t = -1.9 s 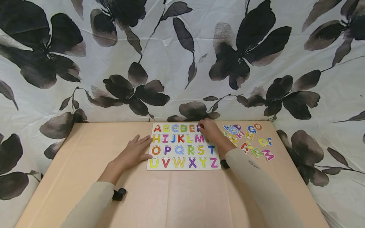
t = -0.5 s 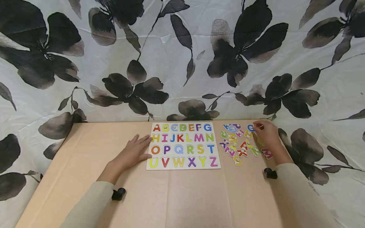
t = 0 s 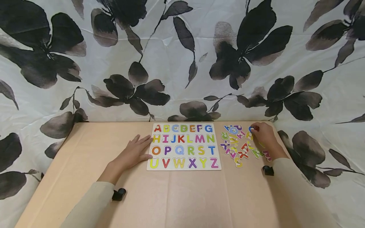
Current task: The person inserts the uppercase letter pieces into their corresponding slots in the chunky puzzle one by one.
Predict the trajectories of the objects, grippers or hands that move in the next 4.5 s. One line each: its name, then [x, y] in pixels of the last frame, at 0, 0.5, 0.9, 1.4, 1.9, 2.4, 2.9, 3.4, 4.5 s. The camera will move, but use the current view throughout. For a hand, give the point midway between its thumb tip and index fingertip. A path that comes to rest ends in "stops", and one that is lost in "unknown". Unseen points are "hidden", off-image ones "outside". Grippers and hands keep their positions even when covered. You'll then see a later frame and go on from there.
blue letter G piece: [251, 129] [251, 129] [248, 128] [231, 127] [214, 123] [208, 124] stops
right hand: [252, 128] [253, 128] [249, 128] [232, 128] [215, 123] [208, 125] [206, 129] [213, 126] [250, 137]

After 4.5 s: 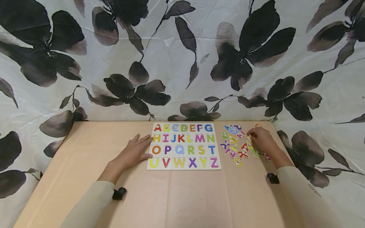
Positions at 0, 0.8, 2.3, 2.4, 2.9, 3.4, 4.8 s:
yellow-green letter H piece: [249, 136] [238, 135] [174, 131] [170, 131] [157, 134] stops
right hand: [249, 137] [239, 136] [173, 133] [170, 133] [157, 136] [155, 138] [213, 126]

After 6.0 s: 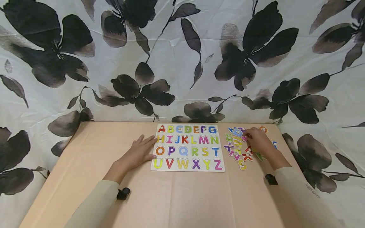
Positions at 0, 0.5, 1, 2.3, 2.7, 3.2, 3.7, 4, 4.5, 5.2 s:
pink letter I piece: [244, 137] [235, 133] [217, 132] [170, 136] stops
right hand: [244, 138] [236, 135] [217, 134] [167, 140] [166, 140] [172, 136] [197, 135] [220, 135] [256, 139] [275, 146]

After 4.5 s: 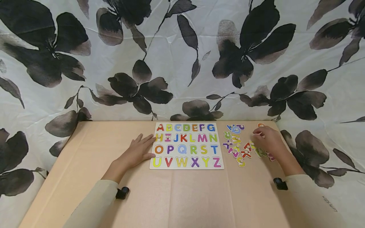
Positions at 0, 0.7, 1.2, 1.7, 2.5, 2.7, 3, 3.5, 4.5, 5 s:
blue letter J piece: [272, 141] [273, 142] [273, 141] [257, 135] [223, 134] [212, 134] [195, 131] [179, 135] [176, 137] [176, 137]
right hand: [254, 135] [273, 143] [273, 141] [259, 137] [225, 135] [212, 134] [195, 133] [178, 136] [173, 138] [184, 134]

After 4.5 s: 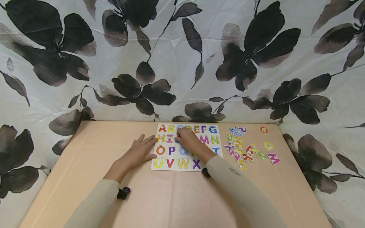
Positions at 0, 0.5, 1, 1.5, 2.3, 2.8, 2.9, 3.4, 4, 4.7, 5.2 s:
red letter K piece: [248, 157] [248, 157] [248, 157] [248, 157] [248, 158] [244, 154] [241, 151] [216, 137] [193, 137] [185, 139] [185, 139]
right hand: [175, 139] [186, 136] [216, 137] [240, 148] [249, 159] [244, 153] [240, 151] [214, 139] [190, 137] [181, 139] [184, 139]

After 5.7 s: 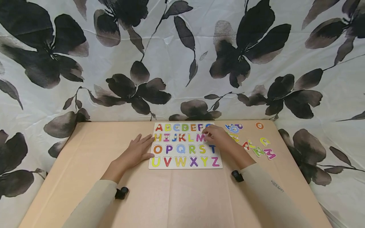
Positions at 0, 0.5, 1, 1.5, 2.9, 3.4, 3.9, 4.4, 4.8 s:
yellow-green letter L piece: [252, 146] [252, 146] [252, 146] [251, 145] [197, 135] [189, 137] [190, 136] stops
right hand: [202, 136] [230, 135] [248, 141] [249, 143] [196, 136] [188, 138] [187, 136] [206, 131] [231, 134]

